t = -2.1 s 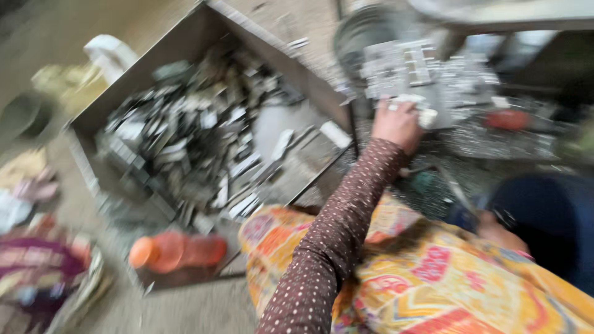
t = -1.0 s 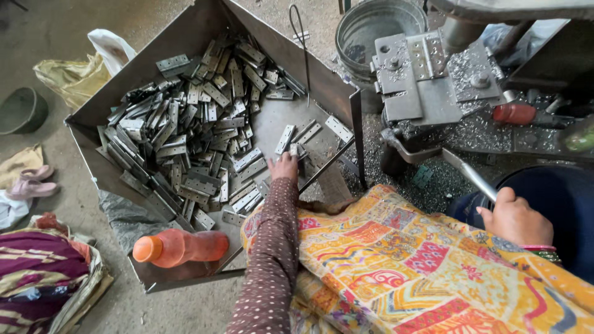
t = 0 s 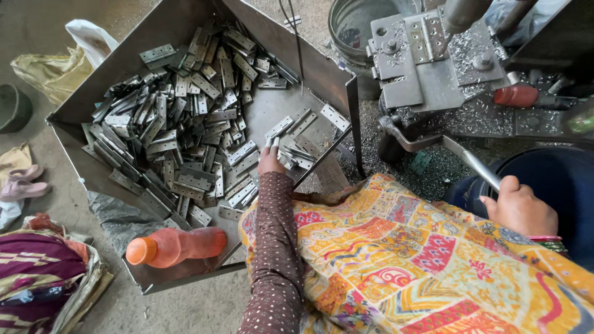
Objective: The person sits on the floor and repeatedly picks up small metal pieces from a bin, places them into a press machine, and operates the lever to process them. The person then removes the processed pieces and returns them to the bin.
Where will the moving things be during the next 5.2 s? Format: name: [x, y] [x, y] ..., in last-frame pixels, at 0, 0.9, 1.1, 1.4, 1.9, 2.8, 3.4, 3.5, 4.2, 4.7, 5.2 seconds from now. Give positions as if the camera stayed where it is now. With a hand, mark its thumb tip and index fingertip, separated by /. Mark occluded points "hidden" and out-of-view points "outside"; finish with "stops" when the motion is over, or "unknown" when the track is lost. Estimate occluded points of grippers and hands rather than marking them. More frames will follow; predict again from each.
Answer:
metal press lever: [469, 158] [475, 171] [472, 176] [470, 179] [469, 177] [470, 177] [475, 174] [472, 173] [465, 179] stops
steel hinge: [295, 151] [328, 80] [341, 94] [327, 96] [334, 91] [400, 87] [423, 86] [424, 86] [423, 75] [421, 66] [421, 52]
left hand: [274, 161]/[277, 146] [329, 106]/[319, 83] [337, 104]/[327, 88] [321, 104]/[309, 93] [325, 106]/[315, 93] [400, 116]/[388, 87] [450, 116]/[424, 118] [450, 118]/[428, 111] [441, 106]/[422, 109] [422, 104]/[414, 110] [418, 100]/[415, 97]
right hand: [482, 199]/[513, 201] [482, 212]/[509, 204] [481, 211]/[506, 202] [480, 212]/[505, 204] [480, 212]/[506, 206] [478, 214]/[503, 206] [482, 203]/[510, 199] [482, 204]/[508, 199] [474, 223]/[497, 211] [489, 213]/[499, 207] [478, 222]/[503, 209]

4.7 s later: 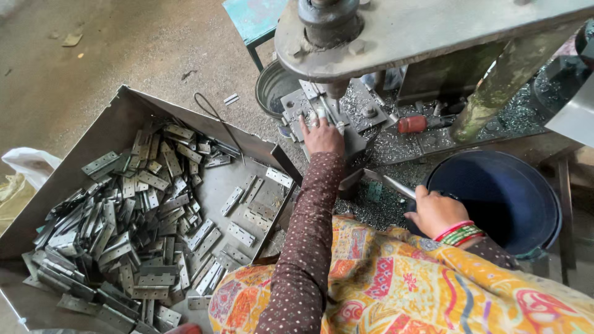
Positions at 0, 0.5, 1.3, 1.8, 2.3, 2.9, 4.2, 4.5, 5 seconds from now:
steel hinge: hidden hidden [354, 153] [313, 126] [337, 130] [335, 128] [324, 101] stops
left hand: [335, 138]/[332, 144] [331, 136]/[331, 133] [342, 173]/[341, 156] [330, 152]/[325, 128] [347, 152]/[340, 147] [343, 144]/[338, 141] [337, 133]/[334, 132] [334, 140]/[332, 139] [251, 221]/[229, 215]
right hand: [421, 211]/[427, 204] [415, 222]/[430, 205] [403, 208]/[420, 198] [403, 207]/[419, 197] [404, 209]/[422, 199] [418, 219]/[424, 206] [418, 215]/[427, 207] [418, 224]/[433, 215] [409, 204]/[433, 200]

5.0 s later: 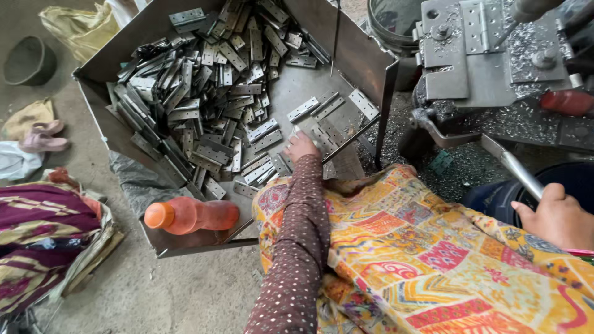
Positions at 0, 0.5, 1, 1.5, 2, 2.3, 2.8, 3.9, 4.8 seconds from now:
metal press lever: [509, 162] [517, 159] [515, 173] [524, 175] [504, 182] [496, 188] [502, 180] [495, 183] [524, 176]
steel hinge: [484, 26] [484, 26] [484, 26] [484, 26] [484, 26] [484, 26] outside hidden hidden
steel hinge: hidden [307, 131] [385, 85] [474, 88] [494, 73] [496, 71] [496, 47] [498, 28] hidden
left hand: [316, 148]/[296, 132] [312, 145]/[302, 135] [382, 98]/[372, 93] [471, 128]/[460, 98] [493, 106]/[483, 91] [496, 104]/[485, 96] [489, 91]/[481, 87] [480, 84]/[474, 85] [480, 113]/[467, 109]
right hand: [513, 203]/[553, 211] [522, 202]/[562, 207] [518, 213]/[549, 208] [523, 213]/[558, 208] [515, 223]/[535, 217] [514, 230]/[529, 218] [519, 227]/[531, 220] [506, 229]/[521, 224] [524, 210]/[557, 209]

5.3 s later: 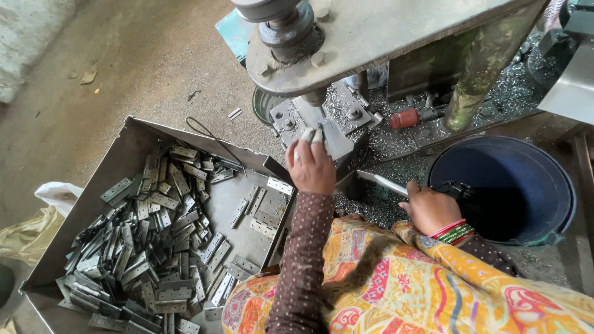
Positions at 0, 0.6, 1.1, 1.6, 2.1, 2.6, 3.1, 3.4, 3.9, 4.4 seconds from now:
metal press lever: [384, 182] [388, 184] [392, 190] [392, 194] [393, 193] [395, 191] [400, 175] [395, 181] [393, 187] [387, 185]
steel hinge: [314, 141] [332, 137] [328, 130] [321, 122] [314, 111] stops
steel hinge: hidden hidden hidden hidden hidden hidden hidden hidden [263, 182] [333, 143]
left hand: [325, 143]/[319, 136] [340, 160]/[332, 146] [335, 151]/[331, 147] [334, 140]/[329, 142] [329, 138]/[327, 139] [328, 137]/[326, 139] [256, 204]/[252, 193] [243, 250]/[238, 240] [245, 185]/[240, 170] [338, 171]/[331, 156]
right hand: [401, 204]/[415, 194] [403, 205]/[417, 196] [422, 219]/[425, 207] [418, 219]/[425, 208] [421, 221]/[427, 206] [418, 218]/[430, 207] [416, 207]/[436, 199] [410, 206]/[434, 201] [409, 215]/[426, 203] [403, 210]/[419, 198]

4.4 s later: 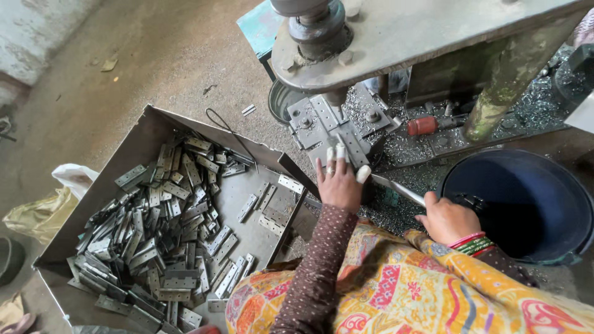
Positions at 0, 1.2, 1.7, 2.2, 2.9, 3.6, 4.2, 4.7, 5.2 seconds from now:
metal press lever: [402, 190] [405, 203] [404, 205] [405, 202] [405, 199] [405, 190] [403, 187] stops
steel hinge: [350, 145] [335, 128] [330, 117] [330, 115] [329, 107] [331, 116] hidden hidden hidden
steel hinge: hidden hidden hidden hidden hidden hidden [360, 165] [318, 135] [343, 152]
left hand: [353, 173]/[346, 157] [348, 149]/[344, 149] [345, 147]/[342, 144] [340, 140]/[339, 141] [337, 138]/[337, 139] [346, 150]/[340, 139] [354, 173]/[354, 168] [333, 139]/[330, 132] [355, 177]/[340, 154]
right hand: [417, 216]/[434, 205] [432, 226]/[438, 218] [435, 230]/[439, 223] [432, 227]/[441, 215] [431, 217]/[438, 219] [420, 213]/[436, 205] [420, 210]/[435, 201] [417, 213]/[432, 204] [417, 213]/[432, 205]

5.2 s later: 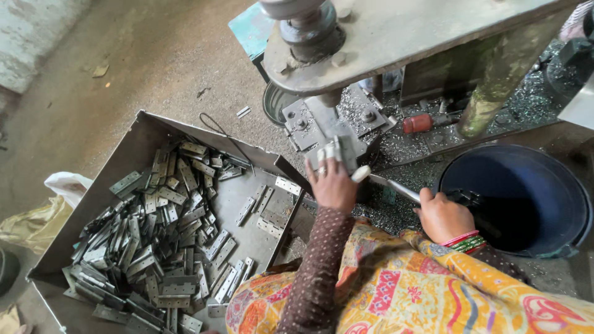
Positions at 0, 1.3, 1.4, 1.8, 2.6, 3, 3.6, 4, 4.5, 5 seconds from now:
metal press lever: [397, 186] [406, 199] [405, 188] [402, 195] [416, 178] [404, 178] [399, 187] [398, 192] [395, 192] [399, 197]
steel hinge: [340, 150] [331, 125] [332, 123] [325, 112] stops
steel hinge: hidden hidden hidden hidden hidden [209, 270] [228, 241] [320, 148] [337, 148] [371, 170]
left hand: [352, 175]/[336, 152] [343, 145]/[342, 147] [341, 143]/[340, 147] [345, 144]/[339, 138] [280, 201]/[278, 191] [232, 278]/[224, 266] [223, 251]/[226, 242] [320, 169]/[320, 148] [319, 161]/[324, 149] [378, 187]/[379, 176]
right hand: [414, 210]/[429, 202] [431, 227]/[441, 213] [425, 221]/[441, 206] [432, 226]/[438, 213] [433, 211]/[449, 204] [423, 203]/[442, 196] [418, 214]/[436, 205] [415, 219]/[430, 210] stops

